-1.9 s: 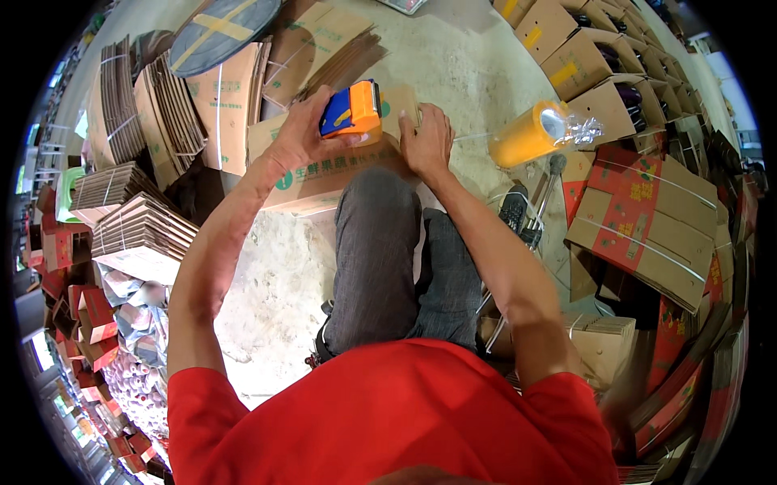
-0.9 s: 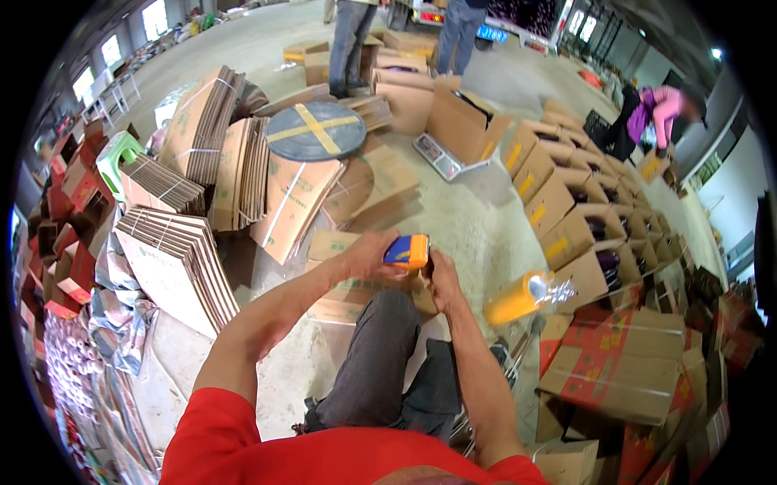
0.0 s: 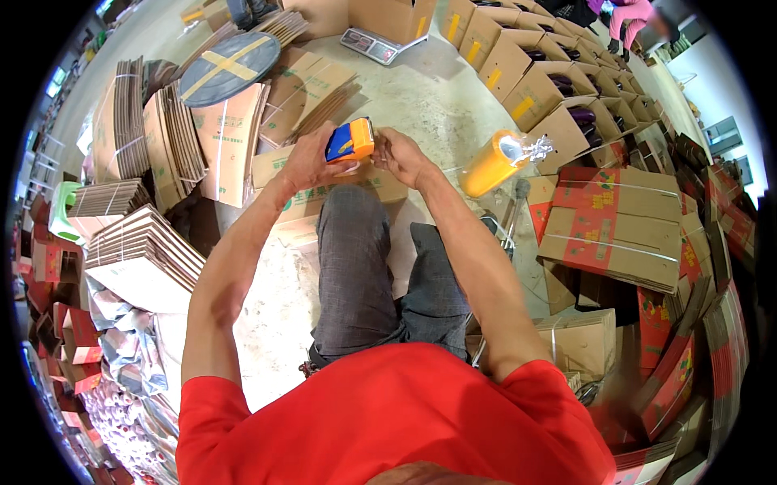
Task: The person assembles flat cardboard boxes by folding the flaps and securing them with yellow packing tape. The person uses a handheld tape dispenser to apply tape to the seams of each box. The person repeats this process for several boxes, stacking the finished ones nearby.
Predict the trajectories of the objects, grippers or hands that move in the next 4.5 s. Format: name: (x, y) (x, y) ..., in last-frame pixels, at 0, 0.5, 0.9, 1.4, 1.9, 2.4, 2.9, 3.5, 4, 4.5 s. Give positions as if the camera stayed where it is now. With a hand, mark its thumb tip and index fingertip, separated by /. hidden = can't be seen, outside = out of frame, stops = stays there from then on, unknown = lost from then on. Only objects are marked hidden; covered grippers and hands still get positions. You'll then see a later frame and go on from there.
blue and orange tape dispenser: (350, 141) (345, 142) (353, 143) (349, 154) (366, 159) (367, 159) (366, 155) (366, 155) (369, 157) (374, 158)
cardboard box with green print: (318, 184) (318, 184) (318, 184) (318, 184) (318, 184) (318, 184) (340, 193) (346, 187) (340, 160) (329, 167)
left hand: (353, 162)/(341, 137) (353, 165)/(331, 141) (354, 166)/(358, 115) (344, 170)/(363, 135) (363, 169)/(373, 146) (360, 171)/(372, 142) (359, 167)/(374, 143) (356, 168)/(377, 142) (355, 163)/(360, 149) (364, 160)/(366, 153)
right hand: (377, 132)/(371, 140) (368, 139)/(367, 148) (375, 139)/(371, 148) (466, 149)/(465, 157) (461, 160)/(461, 170) (408, 190)/(405, 197) (389, 201)/(389, 208) (386, 168)/(379, 164) (404, 142)/(403, 139) (395, 154)/(390, 165)

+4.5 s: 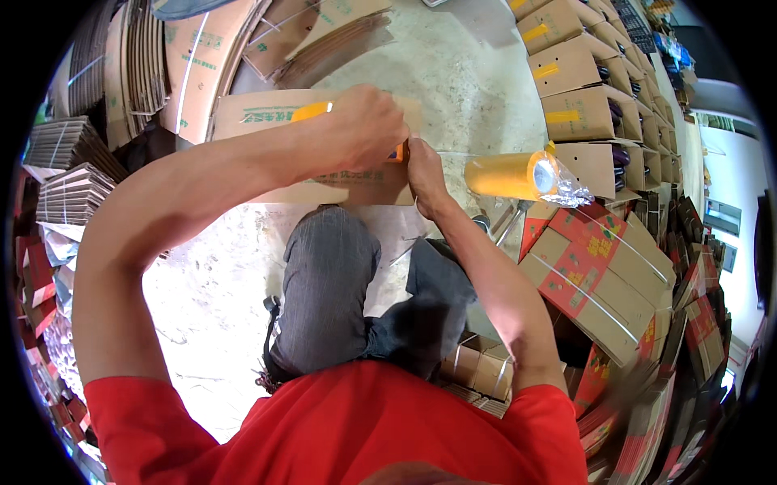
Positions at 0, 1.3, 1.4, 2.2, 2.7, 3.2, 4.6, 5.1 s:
blue and orange tape dispenser: (386, 148) (193, 169) (207, 177) (255, 185) (231, 171) (245, 200) (237, 242) (237, 242)
cardboard box with green print: (322, 148) (300, 153) (319, 153) (347, 157) (349, 155) (341, 158) (302, 156) (295, 155)
left hand: (371, 147)/(376, 137) (195, 180)/(213, 134) (213, 189)/(226, 139) (266, 195)/(275, 163) (268, 185)/(273, 171) (279, 204)/(277, 194) (266, 131)/(271, 126) (265, 127)/(273, 117)
right hand: (411, 138)/(400, 145) (418, 126)/(411, 139) (440, 126)/(425, 135) (481, 127)/(471, 129) (477, 123)/(468, 128) (472, 123)/(461, 122) (485, 118)/(468, 121) (491, 125)/(474, 126)

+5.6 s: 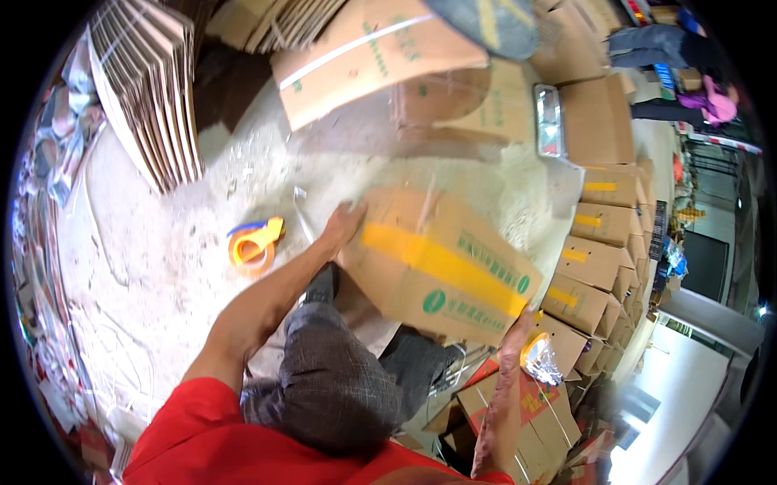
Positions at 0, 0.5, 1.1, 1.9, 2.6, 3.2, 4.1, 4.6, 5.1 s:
cardboard box with green print: (437, 262) (524, 287) hidden hidden hidden hidden hidden hidden hidden
strapped bundle of flat cartons: (148, 91) (148, 91) (148, 91) (148, 91) (148, 91) (148, 91) (174, 84) (159, 68) (153, 69)
left hand: (365, 206)/(352, 203) (498, 367)/(508, 344) (629, 345)/(666, 331) (357, 342)/(358, 309) (154, 100)/(130, 73) (271, 289)/(273, 270) (171, 23)/(162, 17) (136, 82)/(132, 78) (131, 100)/(129, 95)
right hand: (529, 307)/(520, 298) (494, 349)/(486, 337) (443, 362)/(437, 350) (436, 357)/(432, 348) (428, 358)/(428, 347) (375, 425)/(376, 420) (393, 400)/(393, 398) (373, 399)/(373, 397) (369, 390)/(370, 388)

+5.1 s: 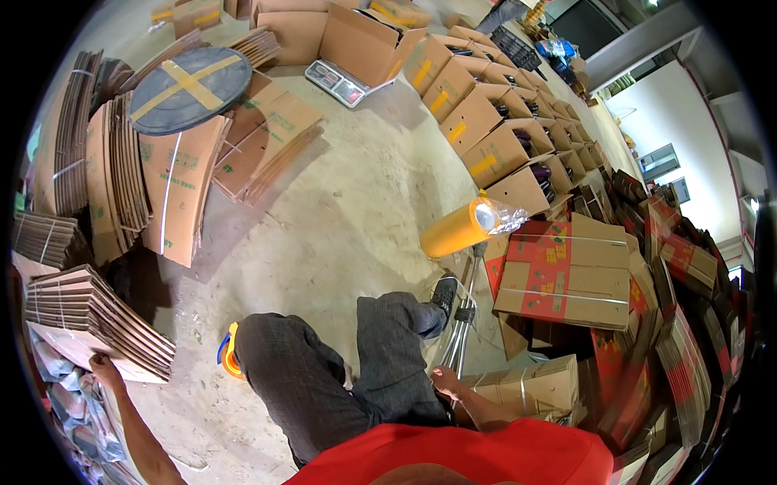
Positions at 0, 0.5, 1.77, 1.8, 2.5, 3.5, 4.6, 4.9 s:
strapped bundle of flat cartons: (95, 323) (96, 325) (118, 339) stops
black scissors: hidden hidden (563, 424) (563, 424) (568, 355) (185, 393) (165, 356) (150, 359)
left hand: (101, 352)/(97, 350) (121, 355)/(120, 358) (216, 375)/(196, 369) (223, 376)/(204, 369) (277, 356)/(267, 341) (205, 372)/(197, 357) (188, 339)/(172, 324) (159, 340)/(152, 332)
right hand: (430, 374)/(431, 372) (426, 375)/(427, 375) (523, 386)/(537, 381) (530, 389)/(545, 385) (555, 363)/(566, 350) (399, 261)/(395, 248) (432, 278)/(416, 278) (431, 278)/(416, 277)

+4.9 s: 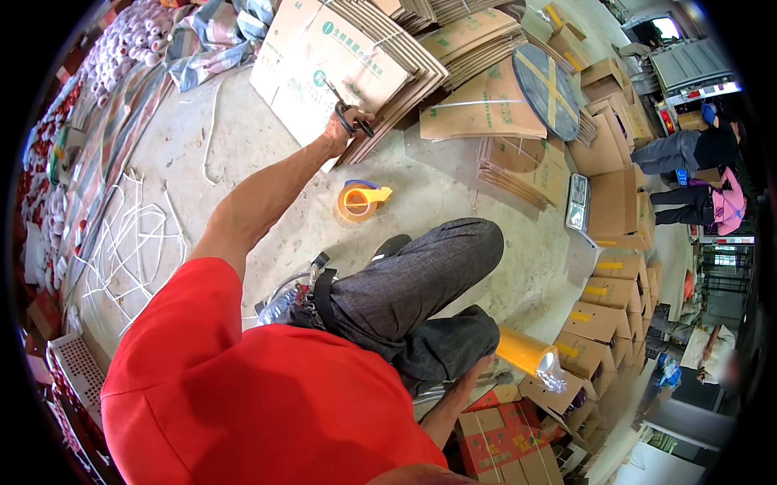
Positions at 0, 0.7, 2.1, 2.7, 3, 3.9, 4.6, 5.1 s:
black scissors: (345, 112) (299, 97) (304, 64) (305, 61) (300, 57) (265, 138) (557, 367) outside
left hand: (363, 119)/(364, 112) (317, 110)/(318, 97) (316, 78)/(322, 64) (314, 73)/(320, 62) (310, 67)/(314, 58) (277, 138)/(276, 131) (487, 344)/(519, 335) (485, 373)/(506, 369)
right hand: (488, 345)/(480, 334) (490, 349)/(484, 339) (486, 342)/(483, 337) (485, 342)/(483, 337) (484, 343)/(483, 338) (478, 330)/(478, 319) (504, 346)/(503, 331) (453, 483)/(462, 484)

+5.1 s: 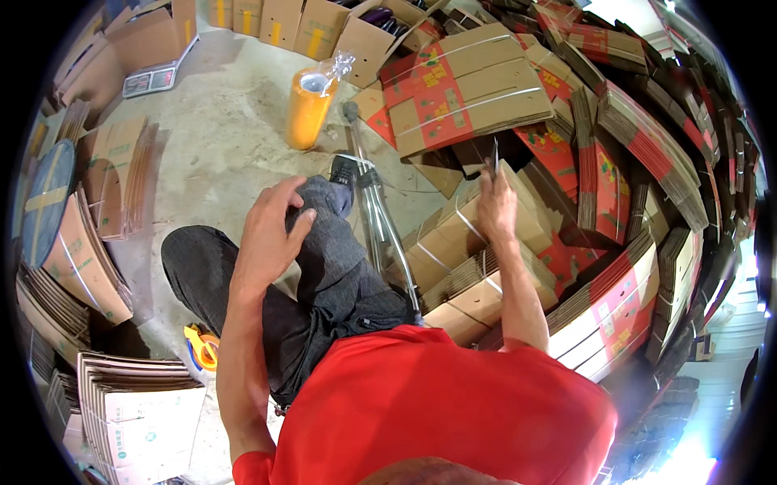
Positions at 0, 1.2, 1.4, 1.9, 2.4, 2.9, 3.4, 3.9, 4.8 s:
black scissors: (495, 164) (543, 290) (543, 290) (543, 290) hidden hidden hidden hidden hidden
left hand: (308, 218)/(301, 186) (299, 211)/(291, 186) (281, 220)/(272, 197) (270, 241)/(260, 217) (289, 232)/(278, 206) (284, 242)/(274, 212) (279, 241)/(268, 214) (280, 240)/(268, 216) (307, 409)/(297, 404)
right hand: (483, 183)/(485, 170) (349, 183)/(338, 192) (330, 178)/(314, 180) (352, 149)/(348, 149) (361, 159)/(367, 153) (398, 303)/(405, 298) (370, 308)/(368, 305) (343, 297)/(326, 287) (268, 285)/(259, 287)

